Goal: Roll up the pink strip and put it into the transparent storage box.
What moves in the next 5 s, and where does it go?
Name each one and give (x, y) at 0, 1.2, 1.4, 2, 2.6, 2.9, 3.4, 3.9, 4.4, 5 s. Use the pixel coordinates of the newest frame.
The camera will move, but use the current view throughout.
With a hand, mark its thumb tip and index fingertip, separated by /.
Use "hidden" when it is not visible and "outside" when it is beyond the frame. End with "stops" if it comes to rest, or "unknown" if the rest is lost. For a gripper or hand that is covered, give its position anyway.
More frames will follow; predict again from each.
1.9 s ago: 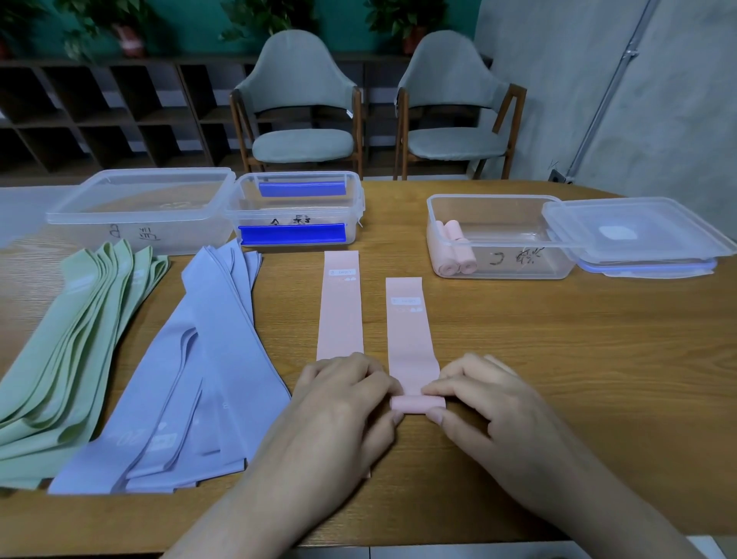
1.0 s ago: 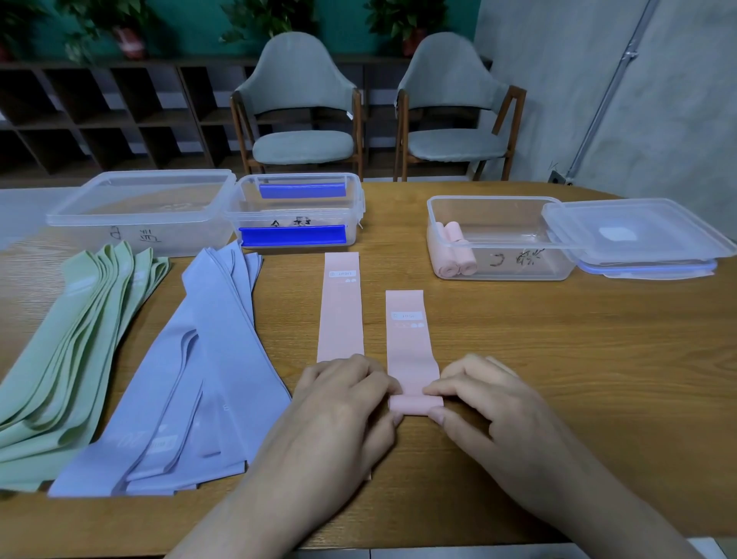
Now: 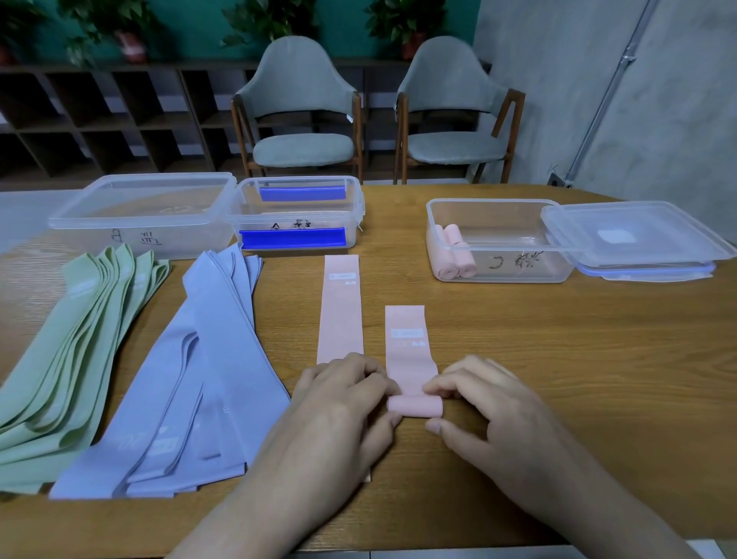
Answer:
pink strip: (409, 361) (411, 370) (410, 372) (412, 378) (414, 384) (412, 389) (413, 395) (413, 400) (413, 392) (413, 377)
left hand: (400, 412)/(402, 399) (399, 412)/(400, 398) (401, 416)/(401, 394) (398, 413)/(399, 396) (402, 414)/(401, 393) (400, 411)/(401, 396) (403, 416)/(402, 397) (401, 414)/(400, 397) (394, 398)/(402, 386) (413, 390)/(406, 360)
right hand: (432, 424)/(423, 401) (434, 420)/(419, 396) (434, 417)/(421, 399) (430, 420)/(420, 398) (433, 419)/(422, 398) (429, 423)/(418, 396) (430, 423)/(420, 401) (431, 422)/(416, 402) (429, 403)/(421, 392) (414, 400)/(413, 373)

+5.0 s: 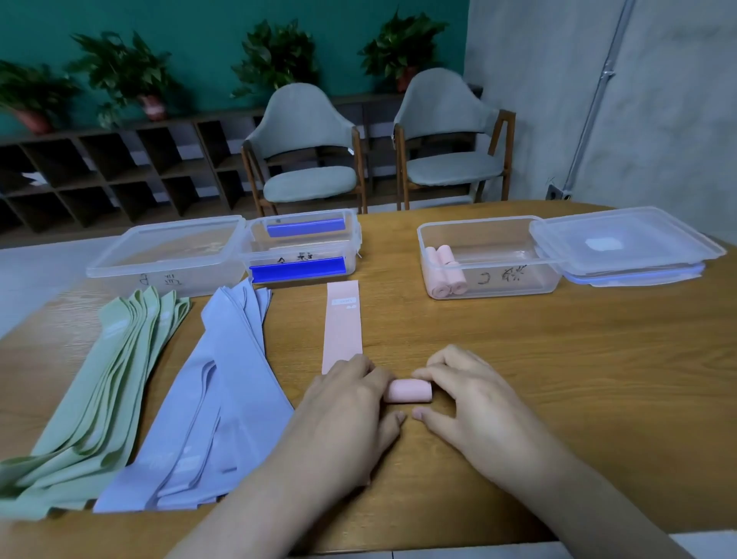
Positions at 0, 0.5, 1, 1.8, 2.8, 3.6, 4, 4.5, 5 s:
pink strip: (408, 391) (444, 356) (455, 356) (513, 224) (479, 284) (471, 282) stops
pink strip: (342, 352) (342, 352) (342, 352) (342, 352) (342, 352) (342, 352) (345, 372) (348, 372) (359, 367)
left hand: (407, 403)/(401, 375) (445, 365)/(451, 338) (451, 352)/(466, 313) (417, 257)/(416, 241) (437, 265)/(433, 248) (329, 185)/(353, 205) (323, 348)/(328, 351) (335, 341)/(338, 316) (348, 336)/(345, 303)
right hand: (410, 412)/(408, 387) (457, 372)/(449, 356) (464, 367)/(462, 359) (515, 226)/(519, 232) (470, 276)/(491, 274) (386, 277)/(391, 294) (349, 359)/(354, 326) (352, 359)/(357, 327) (367, 348)/(371, 321)

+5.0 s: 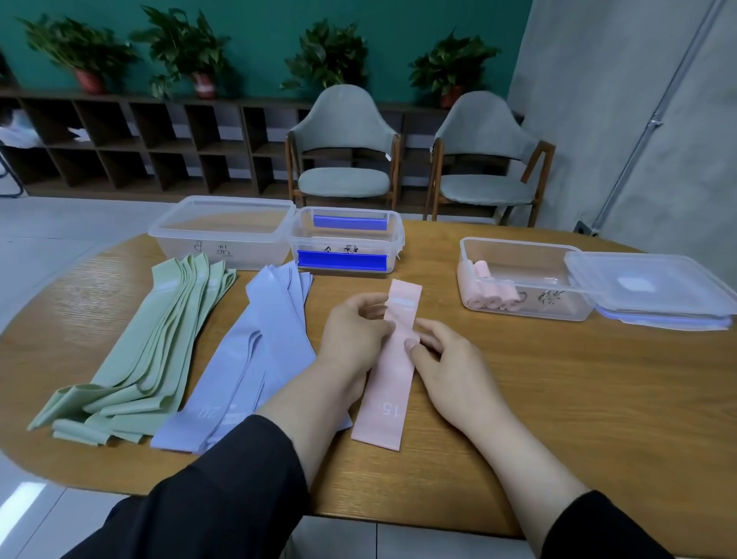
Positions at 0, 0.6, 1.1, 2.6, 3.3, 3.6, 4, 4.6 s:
pink strip: (394, 360) (437, 362) (431, 360) (440, 351) stops
left hand: (389, 329)/(391, 297) (405, 338)/(410, 321) (444, 445)/(430, 424) (438, 415)/(423, 422) (442, 417)/(429, 418) (438, 422)/(424, 418) (437, 413)/(427, 415) (436, 412)/(429, 409)
right hand: (408, 343)/(412, 319) (450, 366)/(446, 333) (463, 454)/(467, 441) (461, 417)/(452, 427) (461, 419)/(449, 420) (463, 415)/(448, 418) (461, 417)/(447, 418) (454, 417)/(443, 410)

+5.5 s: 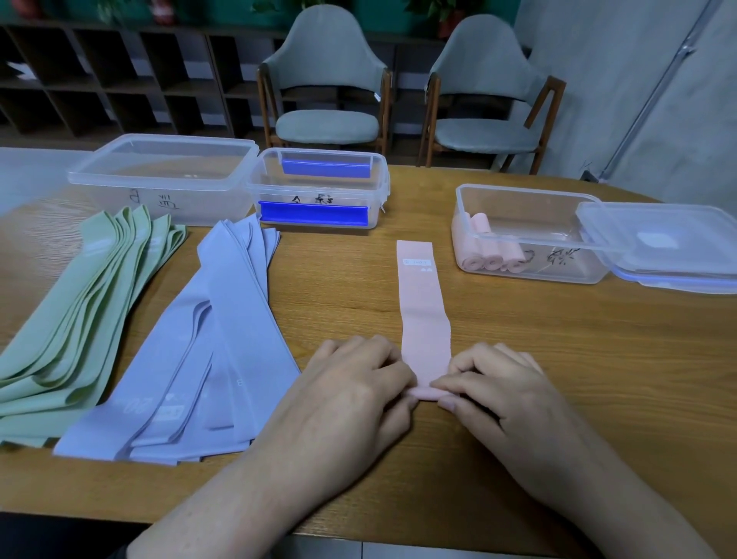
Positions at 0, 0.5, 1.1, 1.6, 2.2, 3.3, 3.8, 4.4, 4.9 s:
pink strip: (425, 323) (425, 319) (420, 321) (422, 324) (421, 326) (424, 332) (425, 336) (422, 340) (423, 344)
right hand: (441, 391)/(425, 387) (444, 393)/(430, 381) (449, 380)/(430, 378) (445, 386)/(429, 383) (444, 385)/(430, 383) (443, 394)/(433, 382) (444, 393)/(432, 379) (446, 384)/(433, 376) (442, 397)/(430, 372)

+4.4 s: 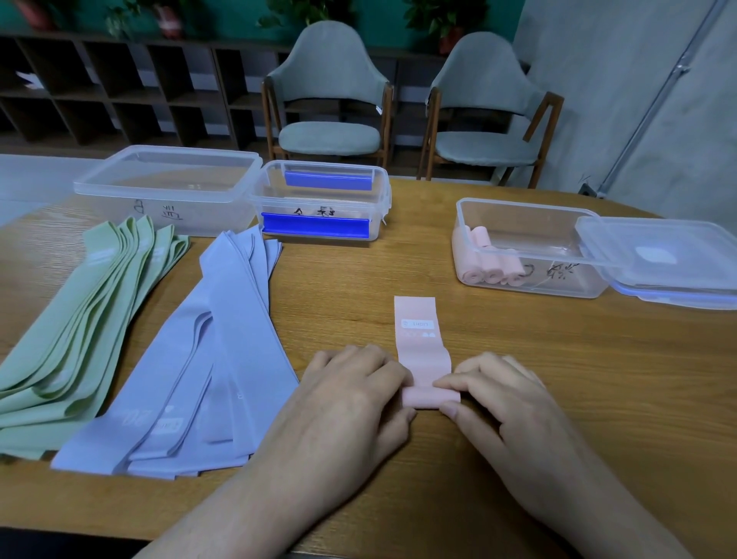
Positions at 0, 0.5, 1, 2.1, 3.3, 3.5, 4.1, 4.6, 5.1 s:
pink strip: (423, 354) (424, 358) (426, 362) (425, 373) (427, 385) (427, 388) (428, 394) (430, 383) (445, 353)
left hand: (413, 409)/(408, 396) (412, 404)/(405, 397) (412, 402)/(407, 394) (411, 408)/(408, 392) (413, 404)/(408, 386) (410, 406)/(408, 388) (418, 405)/(413, 386) (418, 394)/(419, 373) (432, 355)/(443, 314)
right hand: (446, 399)/(433, 391) (442, 412)/(430, 386) (440, 416)/(433, 391) (445, 406)/(430, 388) (442, 408)/(432, 393) (441, 417)/(433, 389) (443, 414)/(432, 393) (445, 391)/(432, 374) (442, 368)/(440, 352)

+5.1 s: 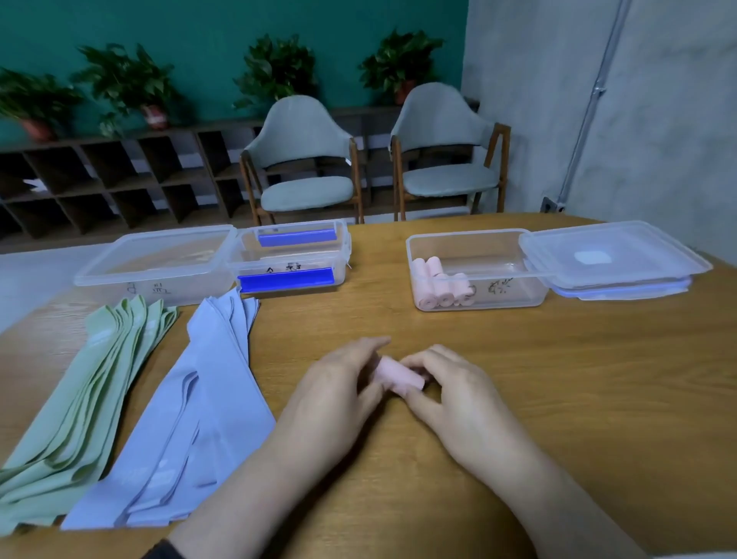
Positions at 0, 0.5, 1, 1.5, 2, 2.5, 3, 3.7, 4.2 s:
pink strip: (398, 376) (443, 371) (469, 351) (464, 229) (447, 251) (444, 258) (440, 262) (441, 264) (416, 251)
transparent storage box marked C: (477, 270) (477, 270) (477, 270) (477, 270) (477, 270) (477, 270) (477, 270) (477, 270) (461, 262)
left hand: (388, 379)/(394, 341) (426, 374)/(439, 343) (452, 337)/(458, 335) (399, 254)/(398, 251) (411, 256)/(408, 239) (414, 257)/(408, 235) (412, 259)/(407, 235) (411, 255)/(404, 237) (389, 264)/(403, 274)
right hand: (397, 389)/(394, 375) (429, 379)/(428, 366) (465, 353)/(451, 344) (472, 234)/(481, 244) (461, 252)/(472, 252) (463, 260)/(469, 255) (446, 261)/(465, 262) (455, 253)/(472, 265) (444, 288)/(440, 278)

